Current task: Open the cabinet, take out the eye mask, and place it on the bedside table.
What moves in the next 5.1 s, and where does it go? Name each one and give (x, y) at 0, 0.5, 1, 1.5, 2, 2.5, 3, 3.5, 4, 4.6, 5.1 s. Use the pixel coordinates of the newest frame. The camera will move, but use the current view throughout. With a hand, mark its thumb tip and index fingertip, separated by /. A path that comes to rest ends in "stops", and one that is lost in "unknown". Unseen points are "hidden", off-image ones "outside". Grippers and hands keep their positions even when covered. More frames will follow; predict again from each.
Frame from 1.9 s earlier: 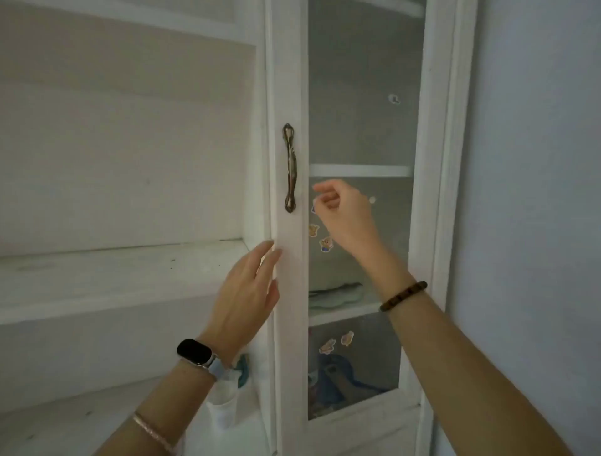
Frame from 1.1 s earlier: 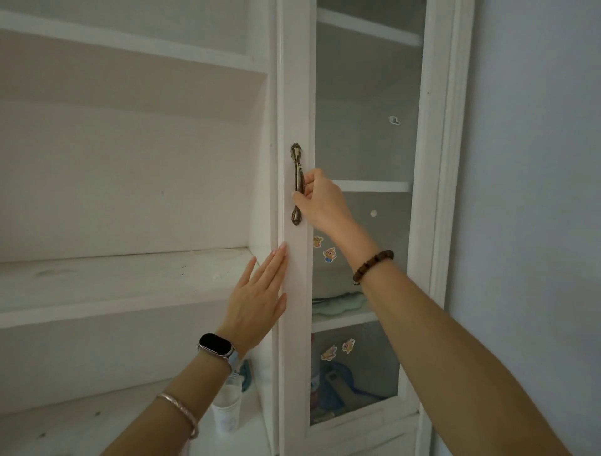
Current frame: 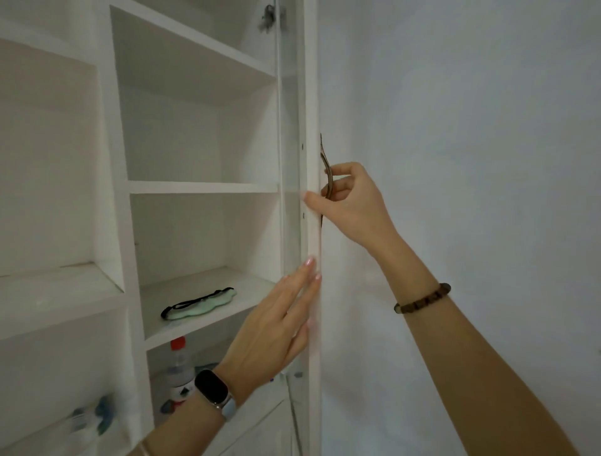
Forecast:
white glass-paneled cabinet door: (300, 216) (341, 206) (346, 205) (344, 218) stops
green eye mask with black strap: (199, 305) (199, 305) (199, 305) (199, 305) (199, 305) (199, 305) (199, 305) (202, 297) (209, 288) (222, 315) outside
left hand: (303, 314)/(315, 273) (397, 300)/(403, 262) (413, 289)/(417, 254) (368, 287)/(371, 264) (230, 321)/(232, 311) (178, 335)/(178, 327) (177, 308)/(180, 298) (165, 311)/(173, 299) (168, 297)/(176, 287) (174, 332)/(180, 324) outside
right hand: (303, 189)/(327, 169) (400, 191)/(405, 167) (419, 192)/(422, 170) (419, 200)/(423, 185) (295, 272)/(295, 266) (245, 299)/(243, 292) (230, 283)/(224, 275) (227, 287)/(222, 284) (237, 270)/(241, 273) (254, 296)/(250, 294) (208, 411)/(207, 412)

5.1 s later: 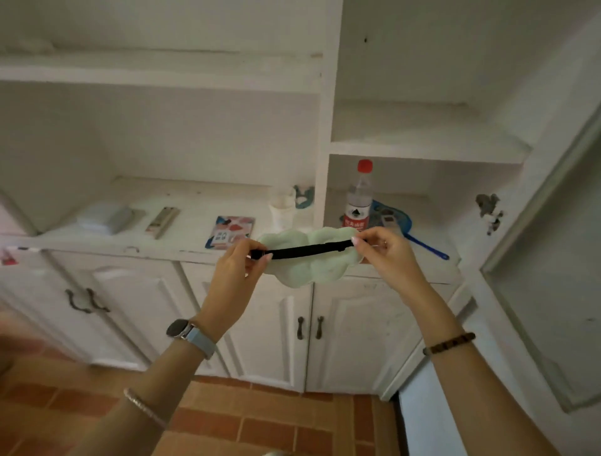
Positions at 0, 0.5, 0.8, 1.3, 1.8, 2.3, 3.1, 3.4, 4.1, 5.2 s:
green eye mask with black strap: (307, 255) (176, 352) outside hidden hidden hidden hidden hidden hidden hidden
left hand: (268, 255)/(265, 251) (123, 367)/(106, 372) outside unknown
right hand: (354, 239)/(353, 240) (224, 320)/(229, 314) (65, 424)/(75, 410) unknown

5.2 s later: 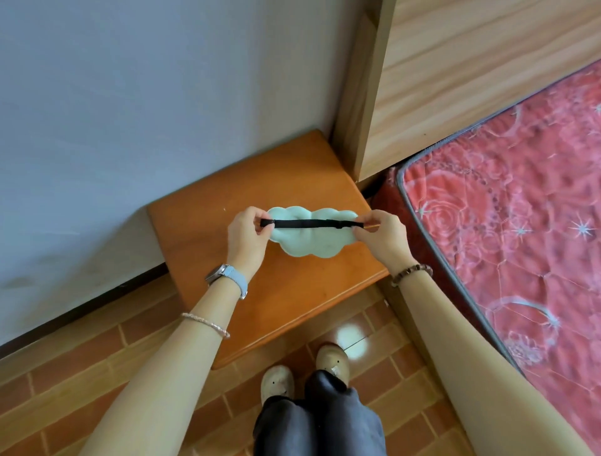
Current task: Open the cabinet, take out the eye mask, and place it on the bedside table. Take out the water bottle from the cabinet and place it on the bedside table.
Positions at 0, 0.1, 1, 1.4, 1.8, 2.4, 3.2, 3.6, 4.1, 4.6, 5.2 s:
green eye mask with black strap: (313, 230) (312, 231) (312, 232) (304, 231) (299, 235) (323, 201) (325, 203) (325, 203) (325, 203) (325, 203) hidden
left hand: (269, 223)/(269, 218) (270, 223)/(272, 217) (302, 246)/(295, 227) (307, 250)/(301, 229) (297, 277)/(292, 251) (294, 226)/(290, 204) (292, 213)/(290, 195) (306, 236)/(305, 213) (308, 349)/(319, 292) unknown
right hand: (355, 227)/(355, 222) (353, 231)/(353, 227) (343, 245)/(340, 232) (322, 269)/(313, 263) (320, 232)/(300, 221) (347, 224)/(341, 202) (433, 186)/(411, 175) outside unknown

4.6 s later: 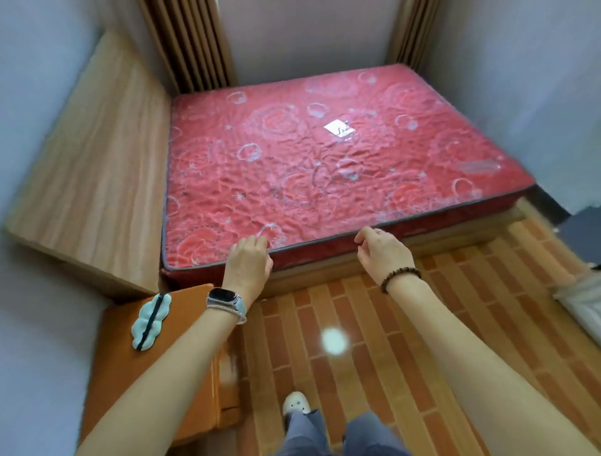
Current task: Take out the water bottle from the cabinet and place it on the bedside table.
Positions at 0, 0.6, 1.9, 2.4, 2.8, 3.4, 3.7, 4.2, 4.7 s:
left hand: (262, 259)/(262, 250) (490, 331)/(498, 330) outside unknown
right hand: (362, 244)/(358, 238) outside unknown

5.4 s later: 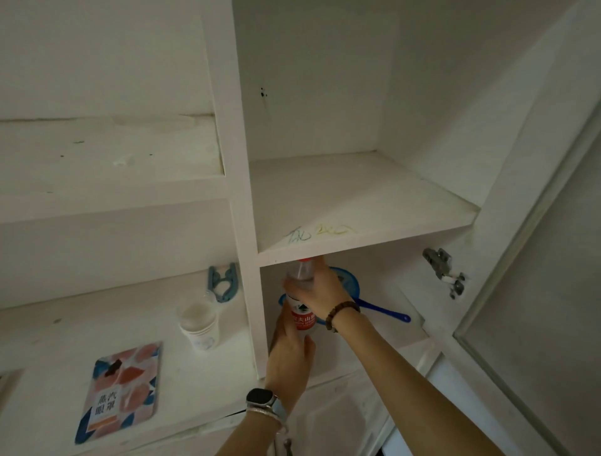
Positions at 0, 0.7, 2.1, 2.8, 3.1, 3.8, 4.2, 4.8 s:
water bottle with red cap: (301, 293) (310, 296) outside hidden hidden hidden hidden hidden
left hand: (306, 340)/(287, 301) (308, 359)/(298, 318) unknown
right hand: (282, 280)/(296, 260) (292, 292)/(310, 278) unknown

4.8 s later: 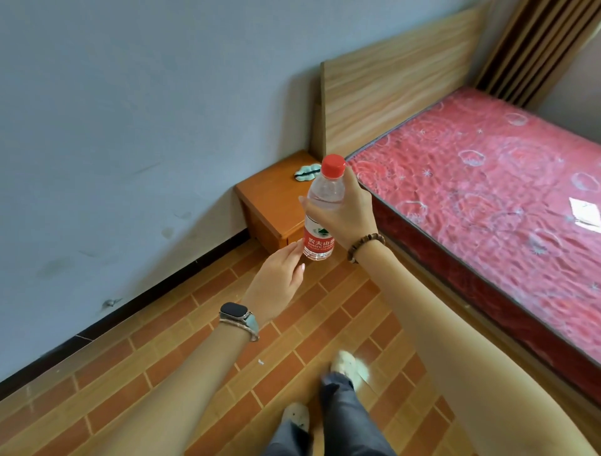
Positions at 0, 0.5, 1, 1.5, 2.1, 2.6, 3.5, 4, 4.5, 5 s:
water bottle with red cap: (324, 209) (336, 134) (307, 109) (271, 105) (253, 157) (250, 163) (250, 161) stops
left hand: (302, 263)/(303, 236) (326, 183)/(322, 164) (303, 149)/(298, 137) (272, 136)/(267, 129) (256, 179)/(250, 173) (255, 187)/(247, 179) (257, 187)/(247, 179) (248, 173)/(243, 170) (233, 164)/(231, 163) (227, 215)/(222, 213)
right hand: (302, 196)/(325, 170) (321, 125)/(333, 110) (293, 101)/(302, 88) (259, 100)/(266, 92) (245, 157)/(249, 148) (242, 166)/(246, 156) (247, 156)/(245, 150) (258, 151)/(256, 146) (266, 131)/(263, 133) (238, 163)/(232, 167)

